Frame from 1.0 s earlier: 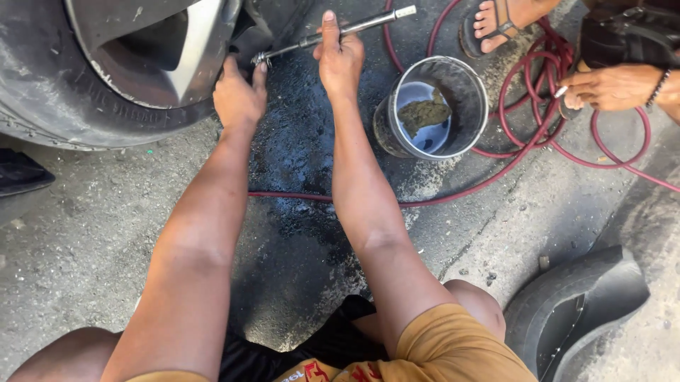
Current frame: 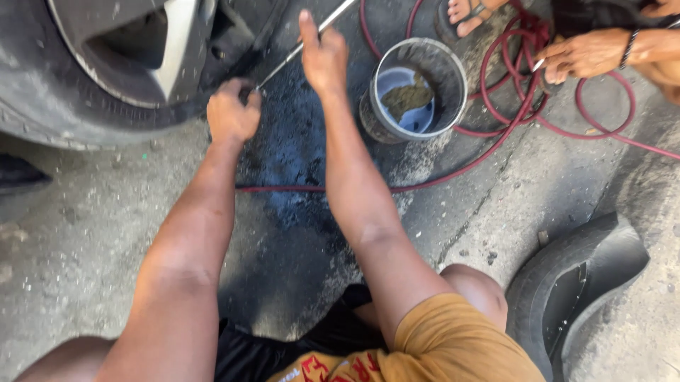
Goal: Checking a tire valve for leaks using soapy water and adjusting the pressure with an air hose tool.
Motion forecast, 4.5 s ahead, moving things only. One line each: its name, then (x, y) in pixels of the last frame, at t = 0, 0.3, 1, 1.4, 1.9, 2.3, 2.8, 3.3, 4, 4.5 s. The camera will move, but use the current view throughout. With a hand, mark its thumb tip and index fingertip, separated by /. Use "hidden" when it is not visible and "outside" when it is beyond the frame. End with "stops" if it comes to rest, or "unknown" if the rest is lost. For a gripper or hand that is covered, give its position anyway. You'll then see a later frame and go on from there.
chrome pencil tire pressure gauge: (302, 46) (281, 58) (161, 223) (204, 223) (145, 233) (148, 233) (151, 229) (150, 230) (147, 237) (146, 235)
small black valve cap: hidden hidden (269, 100) (251, 82) (224, 54) (224, 52) (229, 58) (235, 64) hidden hidden
left hand: (256, 92)/(253, 85) (282, 74)/(279, 70) (179, 225)/(167, 228) (219, 229)/(221, 227) (162, 240)/(161, 245) (165, 240)/(166, 243) (169, 235)/(166, 240) (168, 238)/(167, 241) (162, 242)/(162, 247) (164, 243)/(168, 246)
right hand: (304, 16)/(300, 46) (297, 37)/(290, 47) (270, 101)/(272, 98) (262, 72)/(267, 71) (230, 61)/(227, 52) (223, 53)/(228, 56) (228, 42)/(238, 60) (231, 68)/(229, 64) (223, 45)/(224, 61) (215, 46)/(226, 56)

